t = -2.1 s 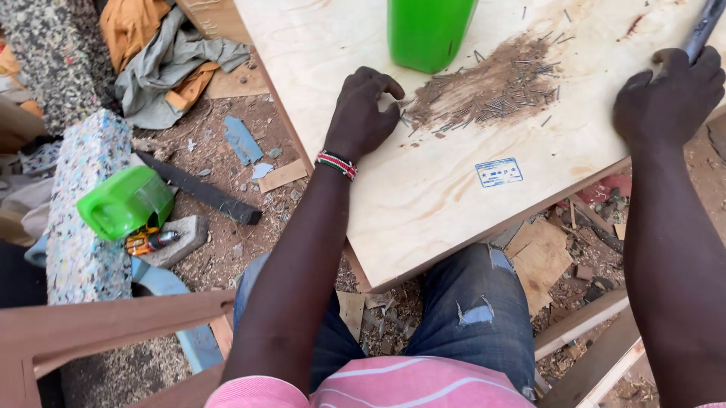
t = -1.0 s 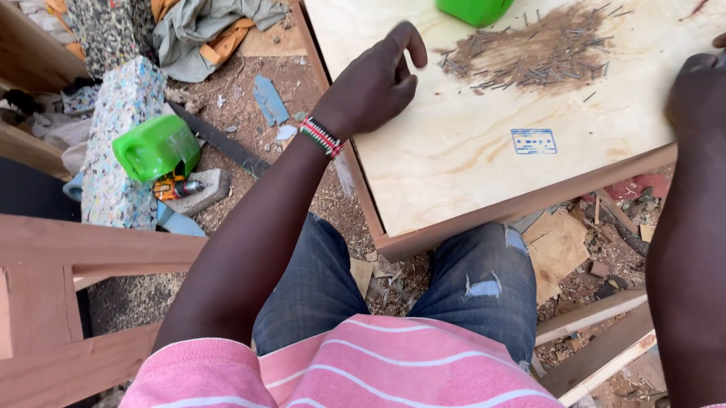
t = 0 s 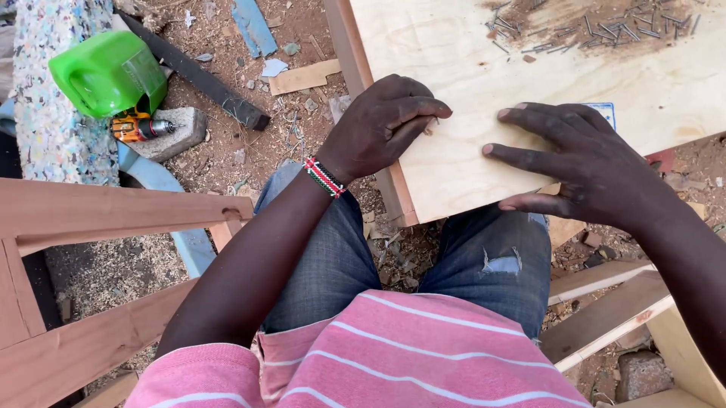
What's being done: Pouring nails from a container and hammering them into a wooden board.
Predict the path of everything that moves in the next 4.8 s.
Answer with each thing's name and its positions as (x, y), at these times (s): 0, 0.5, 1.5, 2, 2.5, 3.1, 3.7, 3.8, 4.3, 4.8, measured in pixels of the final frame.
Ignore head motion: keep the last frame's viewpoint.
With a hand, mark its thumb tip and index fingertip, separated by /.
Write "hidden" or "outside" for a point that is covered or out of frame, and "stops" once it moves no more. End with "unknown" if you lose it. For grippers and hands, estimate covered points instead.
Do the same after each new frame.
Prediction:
left hand: (430, 114)/(448, 110) (431, 122)/(444, 123) (416, 108)/(428, 120) (412, 108)/(428, 117) (412, 106)/(423, 118) (420, 96)/(435, 110) (476, 121)/(478, 120) (474, 121)/(479, 119) (460, 117)/(474, 90) (438, 147)/(448, 147)
right hand: (510, 208)/(485, 150) (502, 205)/(476, 151) (494, 208)/(466, 153) (490, 206)/(466, 150) (484, 207)/(466, 152) (475, 202)/(477, 136) (497, 201)/(486, 148) (505, 195)/(487, 153) (444, 224)/(455, 146) (452, 214)/(431, 167)

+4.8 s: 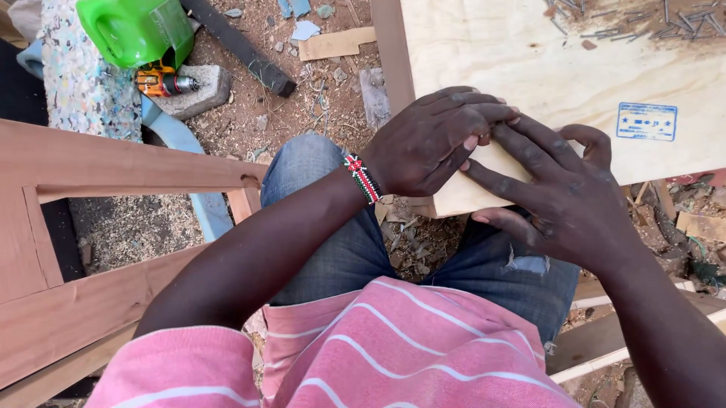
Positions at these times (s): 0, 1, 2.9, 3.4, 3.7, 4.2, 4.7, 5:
steel claw hammer: hidden hidden hidden hidden hidden (647, 225) (546, 238) (598, 237)
small steel nail: hidden hidden (490, 195) (488, 199) (485, 194) (480, 199) (473, 197) hidden
left hand: (472, 144)/(483, 144) (466, 145)/(503, 126) (488, 199)/(497, 199) (489, 204)/(499, 203) (483, 199)/(491, 202) (480, 203)/(493, 207) (479, 204)/(484, 207) (474, 224)/(514, 175)

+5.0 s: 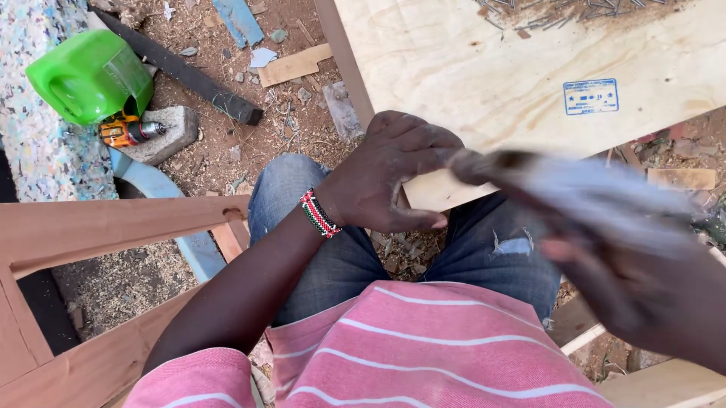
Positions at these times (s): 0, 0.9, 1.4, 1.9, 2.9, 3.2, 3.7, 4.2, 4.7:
steel claw hammer: (573, 210) (564, 216) (514, 217) outside outside outside outside outside outside
left hand: (447, 222)/(476, 169) (445, 221)/(476, 133) (447, 218)/(483, 135) (504, 119)/(511, 86) (660, 100)/(683, 99) (684, 123)/(703, 103) (707, 114)/(703, 117) (712, 108)/(707, 114) (711, 107)/(708, 113)
right hand: (548, 252)/(545, 228) (545, 258)/(523, 202) (520, 253)/(523, 218) (704, 165)/(721, 176) outside outside outside outside outside

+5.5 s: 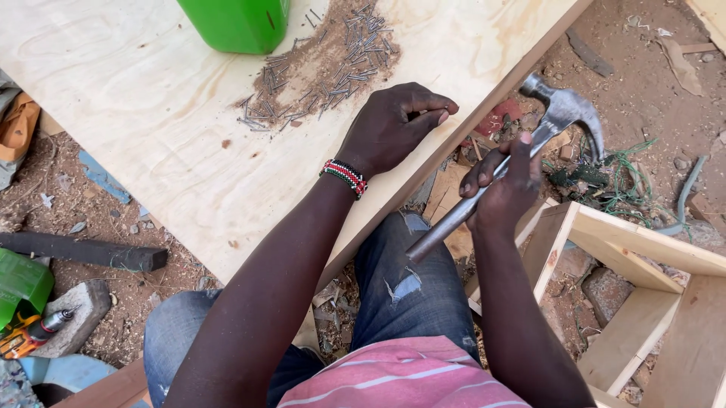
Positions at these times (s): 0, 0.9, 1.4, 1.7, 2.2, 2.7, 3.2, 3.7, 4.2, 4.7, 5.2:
steel claw hammer: (529, 143) (519, 103) (506, 117) (502, 120) (525, 95) (492, 119) (491, 122) (498, 136) (499, 147) stops
small steel nail: (447, 111) (448, 125) (445, 126) (448, 127) hidden hidden hidden hidden hidden hidden hidden
left hand: (445, 111)/(456, 110) (447, 125)/(452, 125) (445, 126)/(448, 128) (442, 126)/(449, 127) (417, 130)/(447, 114) (426, 133)/(450, 111) (410, 112)/(427, 89) (286, 119)/(276, 113) (347, 152)/(349, 143) (374, 183)/(386, 182) (400, 186)/(401, 192)
right hand: (527, 135)/(505, 146) (534, 147)/(519, 78) (528, 154)/(515, 89) (530, 157)/(515, 91) (537, 138)/(523, 76) (517, 169)/(519, 105) (508, 165)/(490, 104) (503, 179)/(498, 115) (506, 186)/(496, 122) (498, 188)/(493, 124) (495, 188)/(495, 123)

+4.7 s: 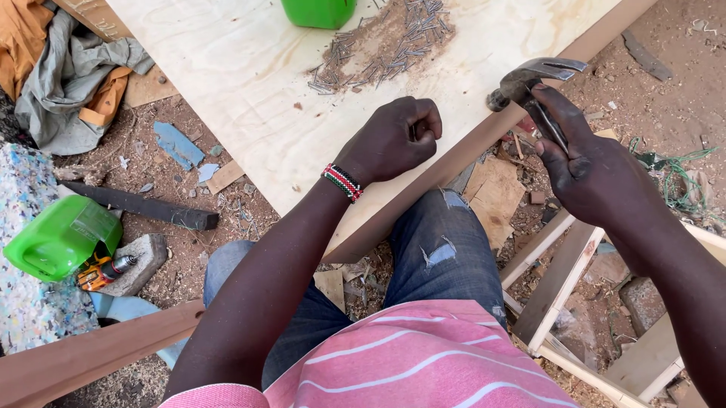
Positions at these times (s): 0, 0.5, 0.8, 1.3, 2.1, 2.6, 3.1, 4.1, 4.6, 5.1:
steel claw hammer: (542, 113) (543, 114) (537, 115) (512, 125) (565, 91) (522, 124) (530, 138) (518, 131) (526, 106) (496, 126)
left hand: (424, 140)/(435, 139) (447, 145)/(447, 153) (445, 151)/(453, 152) (443, 150)/(450, 155) (432, 148)/(447, 142) (438, 149)/(438, 150) (433, 150)/(438, 154) (439, 143)/(443, 140) (437, 144)/(442, 146) (438, 146)/(442, 148)
right hand: (541, 148)/(540, 88) (538, 147)/(542, 89) (539, 149)/(536, 93) (525, 175)/(508, 115) (565, 146)/(571, 63) (532, 170)/(524, 104) (539, 180)/(533, 116) (531, 172)/(516, 115) (527, 155)/(516, 90) (525, 162)/(504, 104)

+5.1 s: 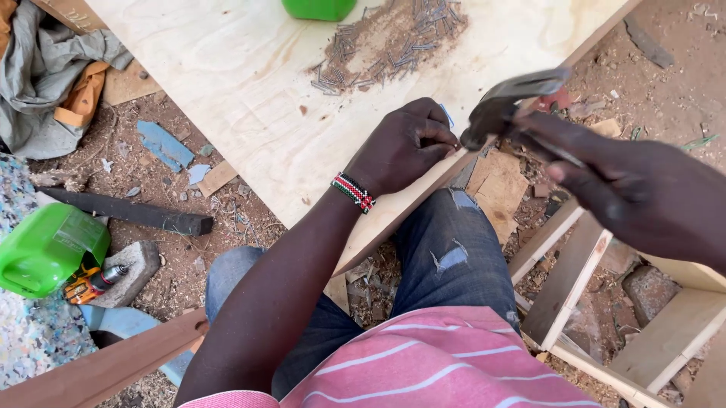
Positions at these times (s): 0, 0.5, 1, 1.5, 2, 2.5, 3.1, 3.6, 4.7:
steel claw hammer: (526, 129) (616, 66) (503, 146) (563, 110) (566, 118) (563, 121) (548, 152) (471, 186) (503, 173)
left hand: (456, 148)/(459, 150) (428, 131)/(457, 107) (413, 124)/(436, 95) (316, 96)/(318, 82) (336, 89)/(330, 77) (394, 153)/(403, 148) (412, 197)/(420, 196) (412, 195)/(417, 196) (384, 187)/(417, 176)
right hand: (560, 169)/(535, 105) (592, 126)/(546, 50) (531, 181)/(496, 124) (575, 155)/(566, 88) (572, 158)/(569, 90) (567, 165)/(564, 96) (552, 194)/(534, 121) (499, 227)/(459, 167) (501, 237)/(466, 182)

